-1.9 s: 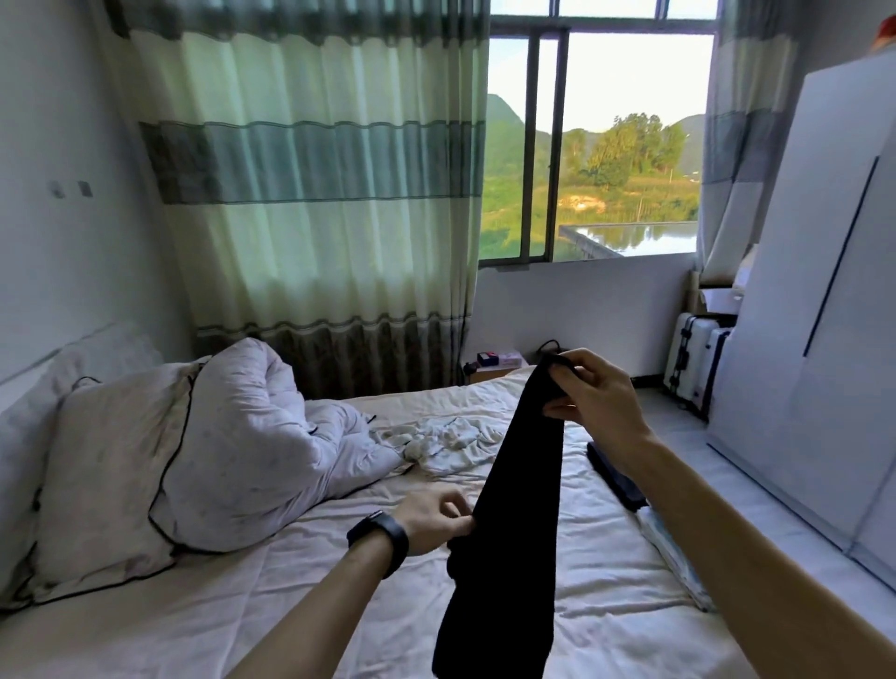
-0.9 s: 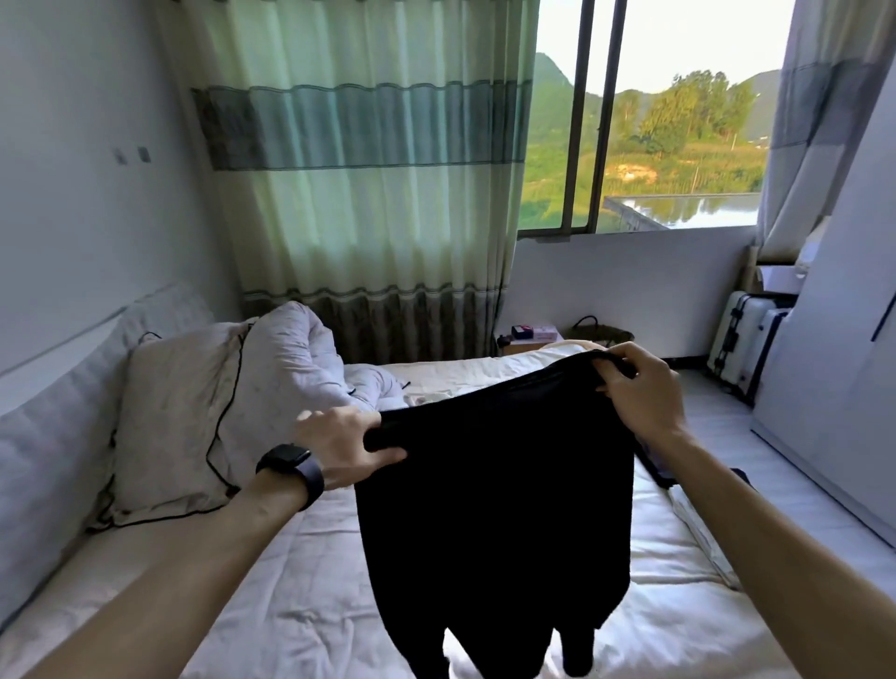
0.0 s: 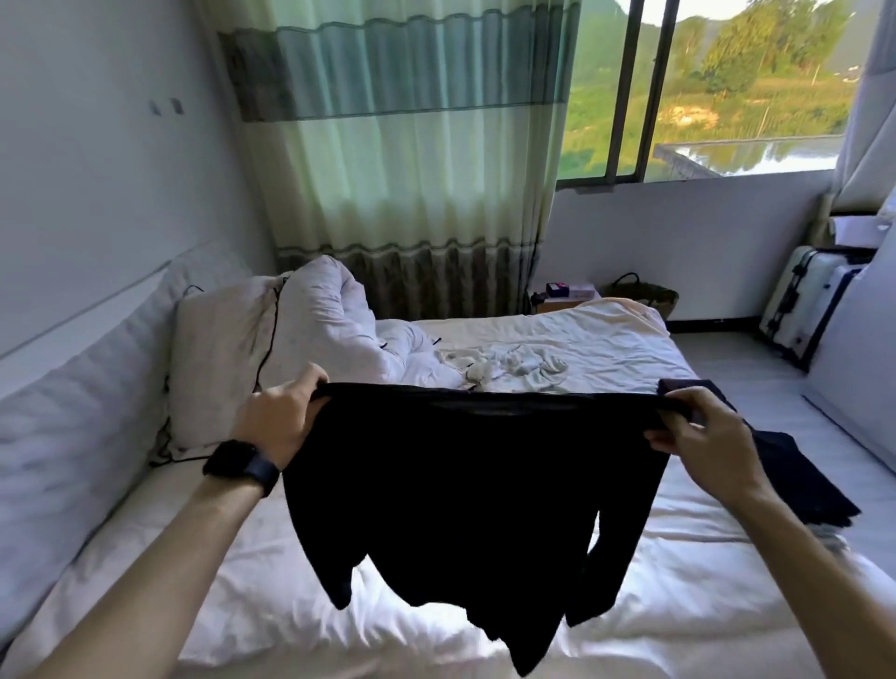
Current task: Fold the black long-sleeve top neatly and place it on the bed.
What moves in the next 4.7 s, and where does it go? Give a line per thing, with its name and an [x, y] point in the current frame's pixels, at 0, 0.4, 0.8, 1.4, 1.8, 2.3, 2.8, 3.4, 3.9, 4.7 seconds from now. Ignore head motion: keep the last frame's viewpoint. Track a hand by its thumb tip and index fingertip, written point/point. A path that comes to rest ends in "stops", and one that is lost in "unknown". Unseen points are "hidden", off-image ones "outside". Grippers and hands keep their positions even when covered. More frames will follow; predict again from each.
black long-sleeve top: [476, 497] [487, 520] [466, 460] [469, 500] [473, 512] [469, 526] [471, 525] [472, 526] [471, 528] [472, 548]
left hand: [334, 395]/[323, 382] [324, 417]/[326, 421] [388, 357]/[378, 361] [418, 533]/[406, 531] [428, 573]/[440, 586] [395, 622]/[387, 631] [417, 649]/[410, 633] [417, 657]/[399, 663] [419, 646]/[414, 637] outside
right hand: [661, 415]/[652, 407] [630, 412]/[630, 399] [562, 377]/[562, 369] [519, 544]/[545, 547] [523, 595]/[543, 617] [566, 639]/[560, 656] [517, 663]/[523, 637] [576, 636]/[576, 622] [556, 630]/[564, 631] outside/[575, 677]

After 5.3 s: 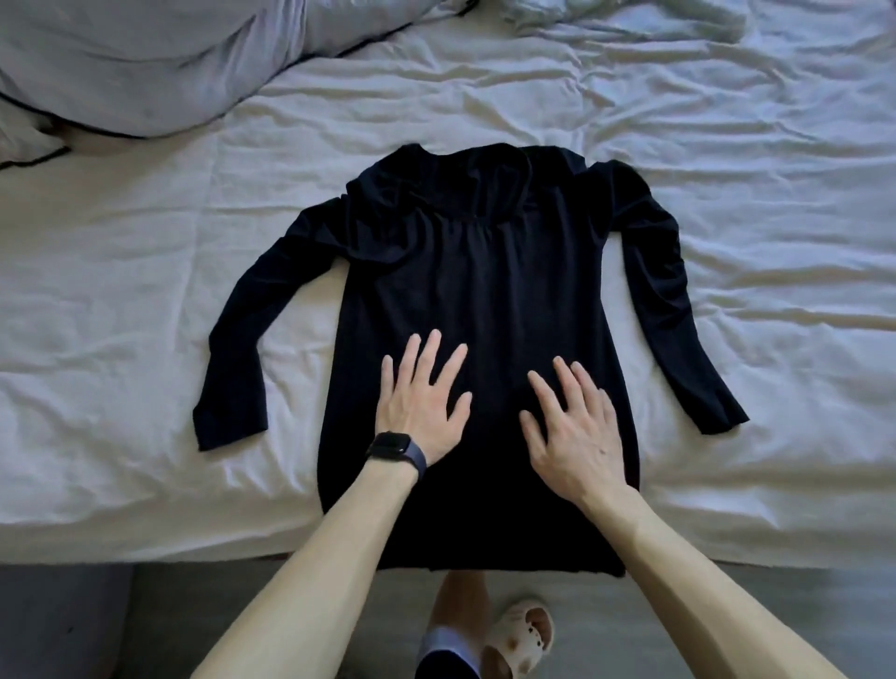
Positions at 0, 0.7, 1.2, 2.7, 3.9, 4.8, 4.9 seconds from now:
black long-sleeve top: [476, 350] [469, 308] [471, 292] [555, 241] [677, 190] [809, 170] [822, 162]
left hand: [465, 397]/[458, 348] [385, 201]/[363, 182] [350, 153]/[352, 155] [586, 192]/[564, 172] [766, 176]/[764, 161] [884, 137]/[874, 140] [884, 121]/[871, 129]
right hand: [524, 417]/[536, 375] [563, 171]/[579, 153] [589, 145]/[603, 155] [895, 183]/[881, 167] [856, 191]/[848, 212] outside/[895, 191] outside

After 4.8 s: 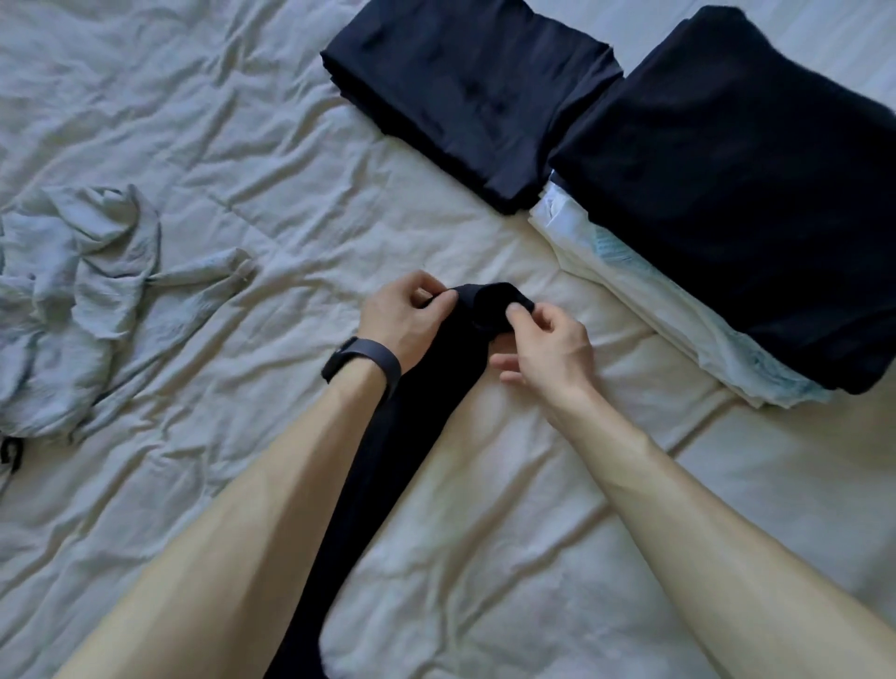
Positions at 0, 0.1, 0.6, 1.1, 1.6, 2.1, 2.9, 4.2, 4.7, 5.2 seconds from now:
black long-sleeve top: [378, 490] [379, 477] [396, 452] outside outside outside outside outside outside outside
left hand: [448, 286]/[443, 294] [431, 273]/[431, 284] [477, 259]/[467, 258] [351, 404]/[340, 385] [228, 509]/[225, 498] [186, 556]/[175, 546] outside outside outside outside
right hand: [517, 303]/[511, 328] [527, 288]/[522, 317] [513, 297]/[529, 321] [442, 382]/[463, 372] [403, 497]/[411, 427] [312, 454]/[332, 439] outside/[217, 671] outside outside outside

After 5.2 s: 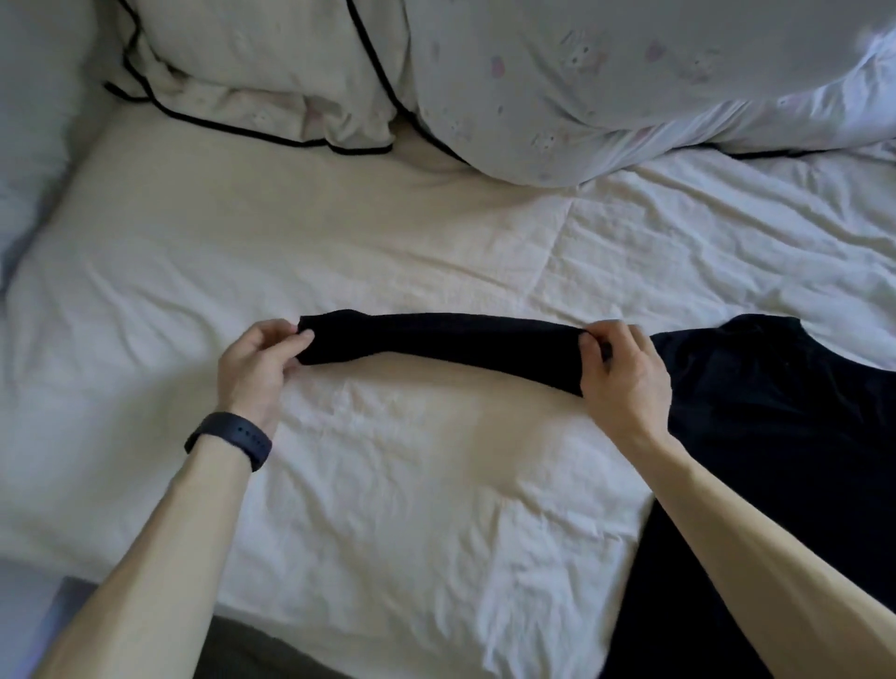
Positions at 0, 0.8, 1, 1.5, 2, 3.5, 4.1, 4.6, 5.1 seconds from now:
black long-sleeve top: [770, 581] [743, 603] [747, 596] [810, 597] [851, 614] outside outside outside [819, 658]
left hand: [307, 335]/[295, 331] [307, 307]/[295, 328] [282, 266]/[274, 277] [513, 325]/[503, 305] [595, 338]/[593, 305] outside outside outside outside/[645, 663]
right hand: [591, 334]/[589, 334] [445, 290]/[447, 287] [439, 309]/[425, 276] [727, 341]/[722, 314] [758, 402]/[770, 376] outside outside outside outside

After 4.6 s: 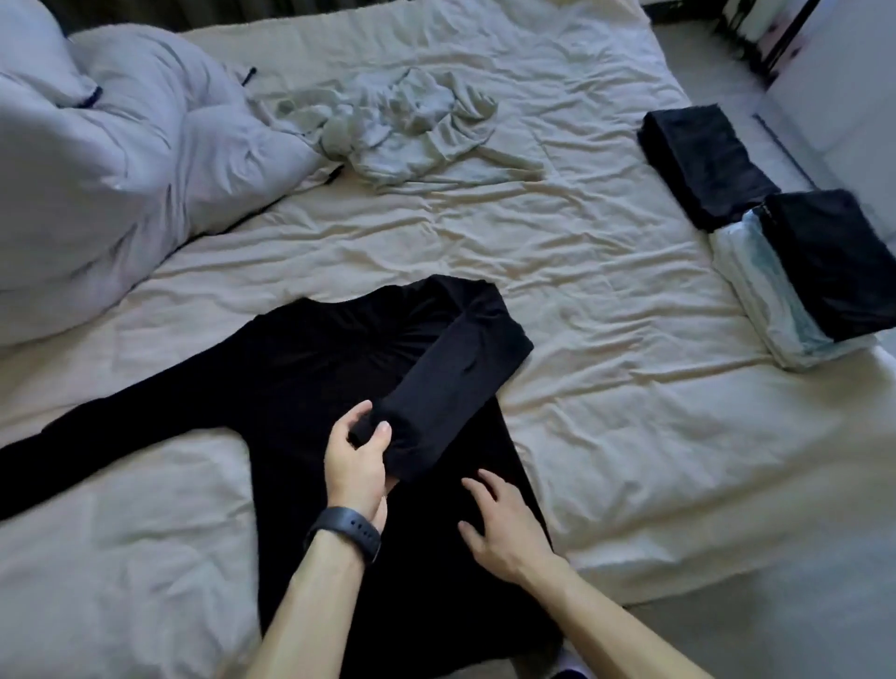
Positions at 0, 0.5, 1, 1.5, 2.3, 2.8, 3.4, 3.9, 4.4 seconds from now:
black long-sleeve top: [392, 469] [376, 496] [395, 475] [386, 455] [386, 447] [395, 443] [381, 455] stops
left hand: [387, 425]/[374, 401] [282, 622]/[259, 593] [405, 367]/[389, 346] [383, 333]/[389, 328] [414, 292]/[414, 291] [430, 293]/[421, 284] [402, 455]/[385, 410] [324, 654]/[326, 582] [29, 538]/outside
right hand: [460, 520]/[467, 473] [445, 558]/[449, 501] [454, 379]/[451, 383] [443, 361]/[425, 382] [463, 366]/[450, 370] [455, 369]/[453, 376] [398, 338]/[409, 308] [323, 545]/[337, 490] [179, 504]/[189, 466]

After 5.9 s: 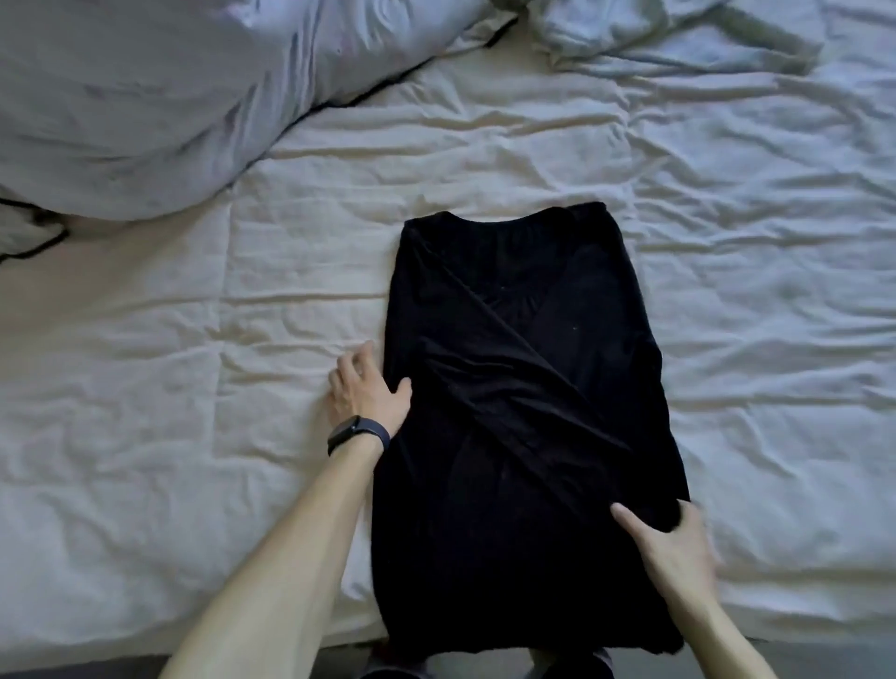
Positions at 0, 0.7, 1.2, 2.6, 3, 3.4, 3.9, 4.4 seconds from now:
black long-sleeve top: [525, 427] [528, 421] [527, 425] [516, 420] [526, 414] [523, 407] [518, 416] [514, 414]
left hand: [405, 381]/[368, 346] [398, 357]/[392, 338] [381, 373]/[375, 357] [427, 406]/[417, 413] [445, 400]/[438, 405] [554, 491]/[542, 512] [608, 563]/[605, 572] [625, 579]/[599, 560]
right hand: [615, 503]/[644, 508] [655, 526]/[677, 526] [560, 438]/[577, 415] [582, 502]/[611, 477] [595, 485]/[602, 493] [657, 530]/[640, 516] [674, 554]/[669, 551] [656, 583]/[660, 557]

